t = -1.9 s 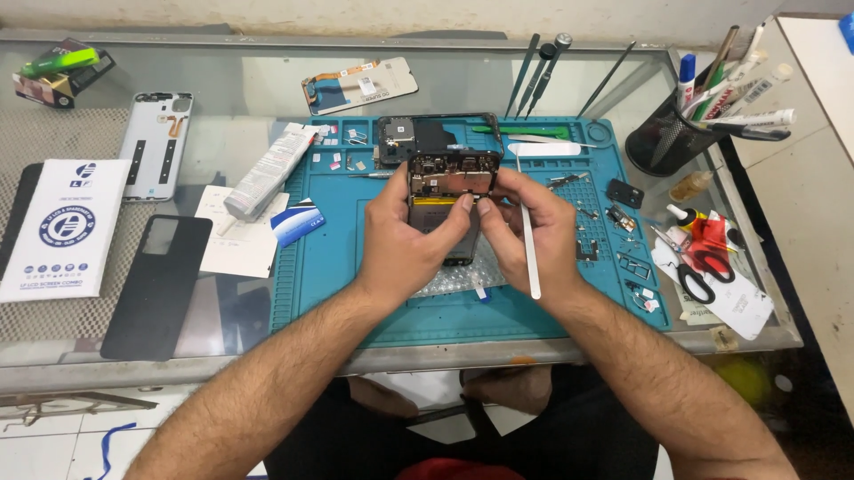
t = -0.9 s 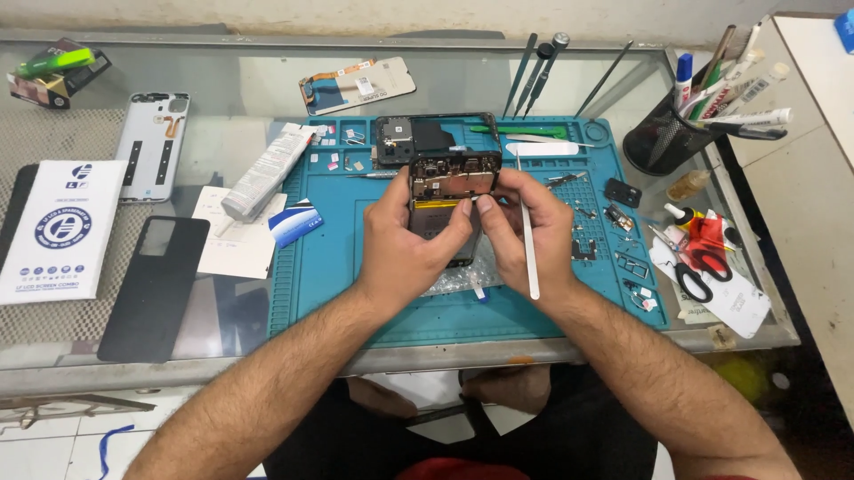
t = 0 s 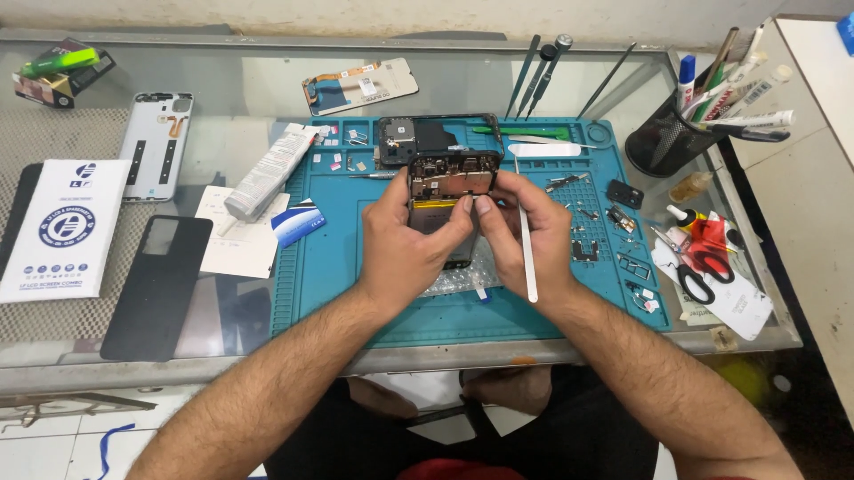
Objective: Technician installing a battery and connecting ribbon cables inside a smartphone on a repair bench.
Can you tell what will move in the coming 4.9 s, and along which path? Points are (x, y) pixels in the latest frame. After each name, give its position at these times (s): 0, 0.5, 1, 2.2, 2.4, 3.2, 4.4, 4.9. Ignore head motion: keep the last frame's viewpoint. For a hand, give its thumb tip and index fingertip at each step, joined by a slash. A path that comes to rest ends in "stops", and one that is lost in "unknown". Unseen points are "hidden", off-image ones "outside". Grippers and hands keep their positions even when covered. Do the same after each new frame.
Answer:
opened smartphone with exposed battery: (447, 208) (450, 211) (445, 209) (422, 198) (421, 198) (424, 199) (435, 198) (435, 197)
silver metal tweezers: (527, 252) (528, 253) (539, 241) (602, 86) stops
left hand: (467, 198)/(452, 180) (472, 201)/(457, 185) (462, 190)/(452, 174) (440, 166)/(427, 162) (444, 165)/(427, 165) (441, 164)/(429, 172) (451, 184)/(442, 169) (447, 185)/(437, 168)
right hand: (483, 197)/(477, 174) (485, 200)/(479, 180) (490, 197)/(483, 167) (566, 98)/(574, 117) (569, 100)/(579, 105) (568, 102)/(570, 117) unknown

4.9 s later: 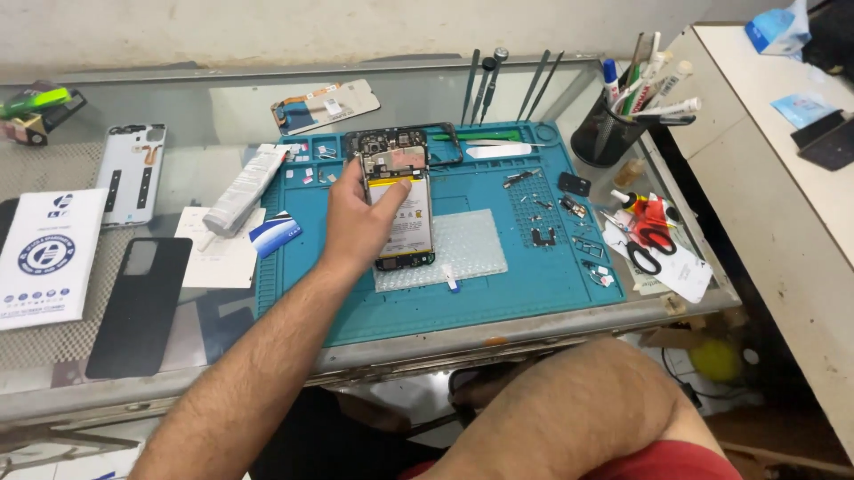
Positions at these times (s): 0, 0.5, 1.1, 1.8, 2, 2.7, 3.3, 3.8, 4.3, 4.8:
opened smartphone with exposed battery: (399, 197) (398, 201) (417, 196) (414, 193) (413, 194) (401, 196) stops
left hand: (408, 186)/(399, 172) (413, 193)/(403, 172) (426, 205)/(417, 163) (419, 192)/(413, 168) (421, 194)/(411, 170) (415, 189)/(401, 170) (410, 186)/(395, 169) (411, 191)/(396, 173) (411, 191)/(396, 174) (406, 187)/(394, 165)

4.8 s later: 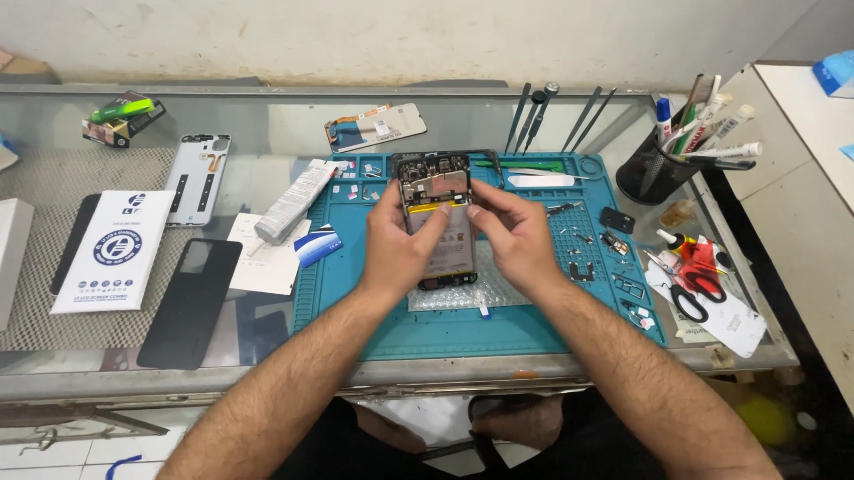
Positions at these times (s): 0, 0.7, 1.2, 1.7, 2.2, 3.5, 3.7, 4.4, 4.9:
opened smartphone with exposed battery: (439, 220) (439, 202) (435, 200) (451, 214) (451, 216) (449, 218) (441, 220) stops
left hand: (449, 210)/(438, 189) (446, 208)/(430, 167) (438, 196)/(431, 173) (458, 213)/(449, 189) (451, 218)/(444, 204) (449, 222)/(444, 206) (446, 217)/(440, 195) stops
right hand: (472, 211)/(468, 182) (455, 236)/(459, 188) (450, 225)/(453, 191) (479, 199)/(476, 174) (475, 198)/(467, 177) (473, 205)/(467, 183) (468, 212)/(463, 191) (467, 218)/(461, 199) (463, 215)/(458, 201)

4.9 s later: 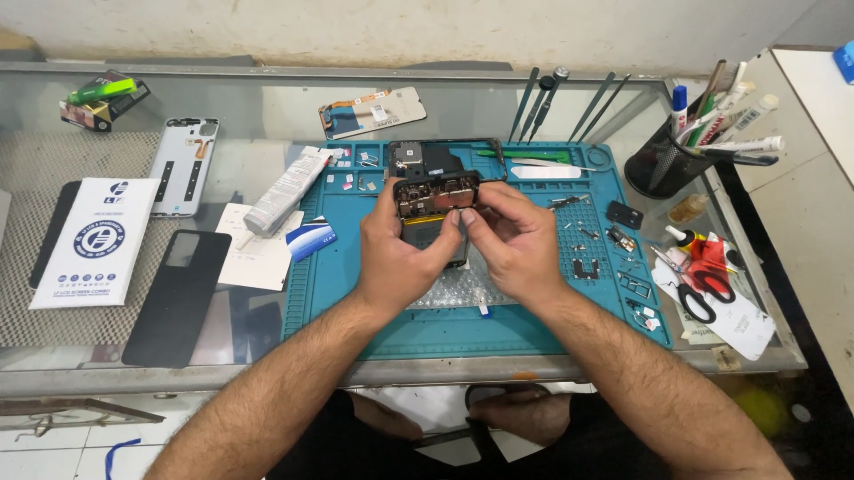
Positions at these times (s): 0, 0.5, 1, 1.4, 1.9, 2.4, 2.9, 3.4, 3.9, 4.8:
left hand: (452, 213)/(440, 193) (442, 210)/(425, 169) (450, 216)/(436, 167) (456, 220)/(445, 174) (457, 222)/(447, 186) (456, 221)/(441, 197) (451, 212)/(439, 171) (461, 211)/(440, 173) (460, 214)/(445, 177) (460, 213)/(445, 181)
right hand: (464, 210)/(458, 195) (504, 168)/(514, 162) (520, 169)/(515, 199) (475, 203)/(481, 153) (475, 201)/(474, 168) (472, 201)/(474, 167) (482, 204)/(478, 171) (479, 208)/(478, 176) (473, 208)/(474, 180) (472, 209)/(471, 183)

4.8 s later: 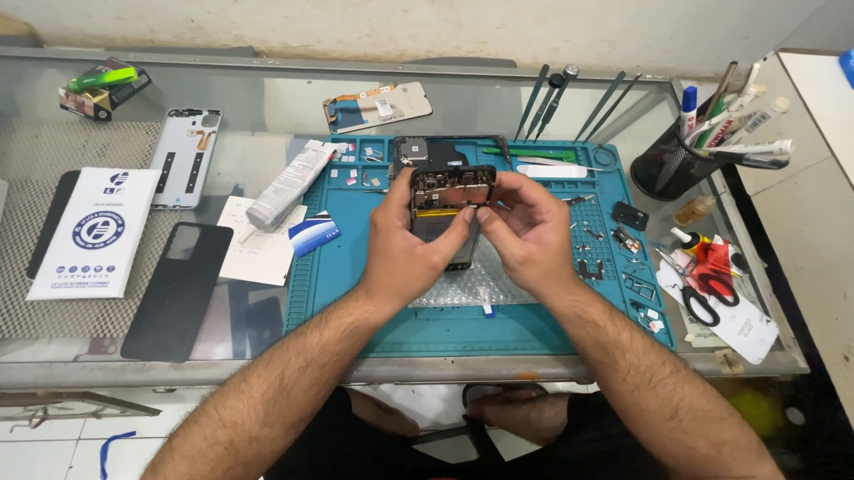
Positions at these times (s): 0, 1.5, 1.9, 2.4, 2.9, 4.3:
opened smartphone with exposed battery: (447, 216) (449, 216) (452, 215) (458, 209) (467, 211) (478, 223)
left hand: (468, 211)/(453, 178) (465, 210)/(454, 178) (456, 218)/(450, 174) (457, 199)/(461, 168) (456, 211)/(468, 168) (473, 222)/(480, 179)
right hand: (478, 207)/(479, 181) (476, 207)/(480, 184) (477, 200)/(481, 181) (487, 186)/(488, 167) (496, 178)/(495, 159) (499, 186)/(501, 161)

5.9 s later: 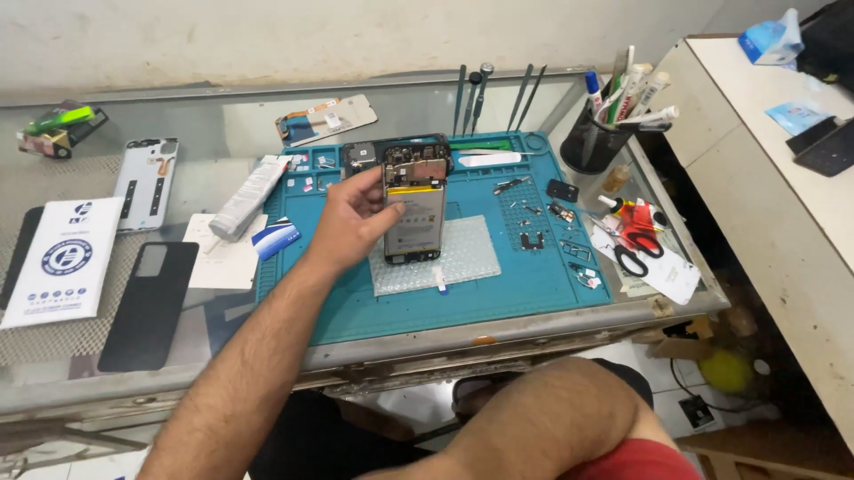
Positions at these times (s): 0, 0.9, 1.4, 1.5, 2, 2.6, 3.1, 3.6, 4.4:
opened smartphone with exposed battery: (414, 203) (420, 200) (426, 198) stops
left hand: (405, 211)/(405, 165) (412, 211)/(414, 173) (409, 207)/(421, 177) (410, 207)/(422, 176) (416, 209)/(428, 180) (422, 213)/(419, 171) (413, 208)/(421, 175) (411, 214)/(420, 173) (413, 220)/(423, 203)
right hand: outside (556, 374)/(601, 402) (657, 455)/(624, 403) (660, 460)/(625, 409) (483, 435)/(485, 432) (390, 246)/(448, 175) (389, 256)/(450, 179) (394, 255)/(454, 178) (399, 244)/(445, 170)

